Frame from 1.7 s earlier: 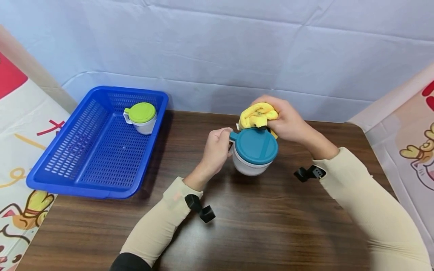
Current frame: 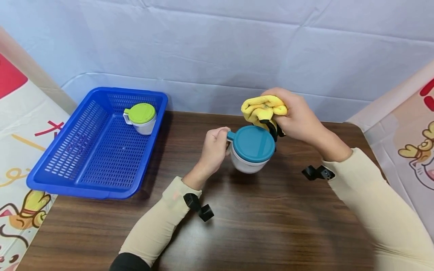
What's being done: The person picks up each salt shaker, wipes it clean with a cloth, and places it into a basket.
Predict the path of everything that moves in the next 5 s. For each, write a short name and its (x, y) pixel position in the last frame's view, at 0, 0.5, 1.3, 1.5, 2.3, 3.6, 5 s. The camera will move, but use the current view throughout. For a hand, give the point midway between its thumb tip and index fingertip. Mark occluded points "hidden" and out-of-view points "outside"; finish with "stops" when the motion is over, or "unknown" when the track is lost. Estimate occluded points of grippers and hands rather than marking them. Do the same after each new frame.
white salt shaker with teal lid: (252, 149) (247, 146) (244, 144) (244, 144) (246, 145) (249, 146) (255, 152)
yellow and black cloth: (264, 113) (286, 121) (299, 141) (296, 146) (286, 148) (282, 136) (265, 120)
right hand: (270, 106) (288, 110) (304, 133) (300, 138) (289, 142) (284, 127) (260, 116)

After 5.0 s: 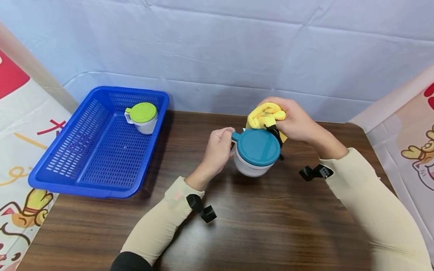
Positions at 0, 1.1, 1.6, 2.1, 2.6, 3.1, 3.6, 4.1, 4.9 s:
white salt shaker with teal lid: (256, 152) (257, 155) (256, 152) (253, 150) (248, 147) (245, 144) (240, 142) (237, 141) (233, 142)
yellow and black cloth: (267, 120) (254, 125) (257, 113) (260, 112) (266, 115) (276, 122) (290, 127) (307, 138) (332, 153)
left hand: (236, 138) (239, 140) (236, 140) (234, 138) (229, 135) (226, 133) (222, 132) (220, 132) (215, 133)
right hand: (262, 116) (253, 121) (261, 110) (263, 107) (269, 107) (279, 112) (293, 119) (312, 129) (338, 145)

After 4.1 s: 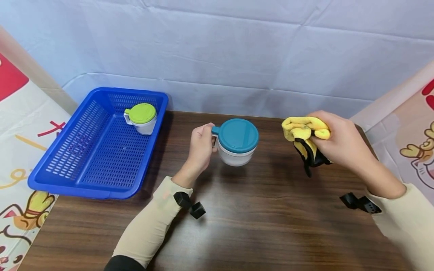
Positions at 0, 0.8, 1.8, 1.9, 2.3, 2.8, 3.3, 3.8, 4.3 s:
white salt shaker with teal lid: (237, 142) (232, 142) (237, 144) (238, 144) (243, 146) (244, 148) (247, 150) stops
yellow and black cloth: (307, 138) (331, 153) (326, 159) (323, 159) (303, 157) (273, 156) (262, 159) (261, 159) (261, 154)
left hand: (219, 132) (214, 133) (219, 134) (220, 134) (224, 136) (229, 137) (231, 140) (233, 142) (233, 143)
right hand: (312, 128) (338, 144) (331, 149) (328, 149) (308, 148) (278, 148) (261, 151) (258, 152) (260, 147)

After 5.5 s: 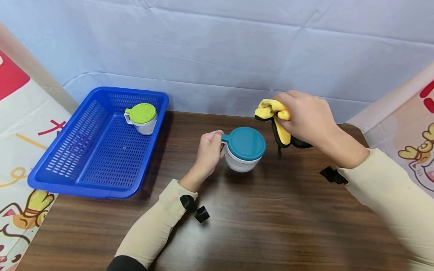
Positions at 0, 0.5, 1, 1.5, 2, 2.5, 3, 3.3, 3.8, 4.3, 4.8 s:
yellow and black cloth: (278, 119) (282, 116) (287, 116) (291, 121) (283, 133) (270, 148) (260, 153) (259, 158) (257, 157) (263, 147) (270, 132)
right hand: (281, 110) (284, 108) (290, 107) (296, 111) (286, 125) (271, 139) (263, 144) (260, 150) (260, 149) (264, 140) (275, 124)

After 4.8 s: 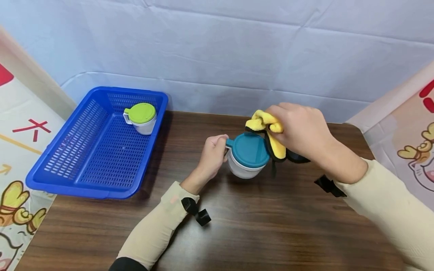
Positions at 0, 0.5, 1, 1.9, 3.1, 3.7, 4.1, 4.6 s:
yellow and black cloth: (270, 132) (279, 122) (284, 120) (303, 132) (282, 173) (263, 167) (260, 165) (260, 162)
right hand: (275, 124) (283, 114) (287, 112) (302, 123) (278, 167) (263, 162) (261, 159) (259, 154)

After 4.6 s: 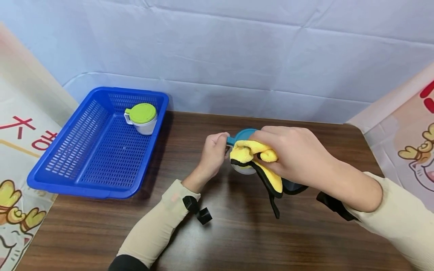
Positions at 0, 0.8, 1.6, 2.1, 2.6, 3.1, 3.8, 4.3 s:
white salt shaker with teal lid: (248, 151) (249, 152) (245, 150) (243, 149) (239, 148) (235, 147) (233, 146) (230, 146)
yellow and black cloth: (260, 162) (265, 150) (290, 120) (297, 127) (312, 140) (319, 160) (305, 177) (305, 177)
left hand: (231, 142) (231, 144) (226, 139) (224, 139) (220, 138) (218, 139) (215, 138) (212, 139)
right hand: (259, 154) (264, 142) (296, 114) (302, 121) (314, 133) (320, 155) (305, 174) (305, 175)

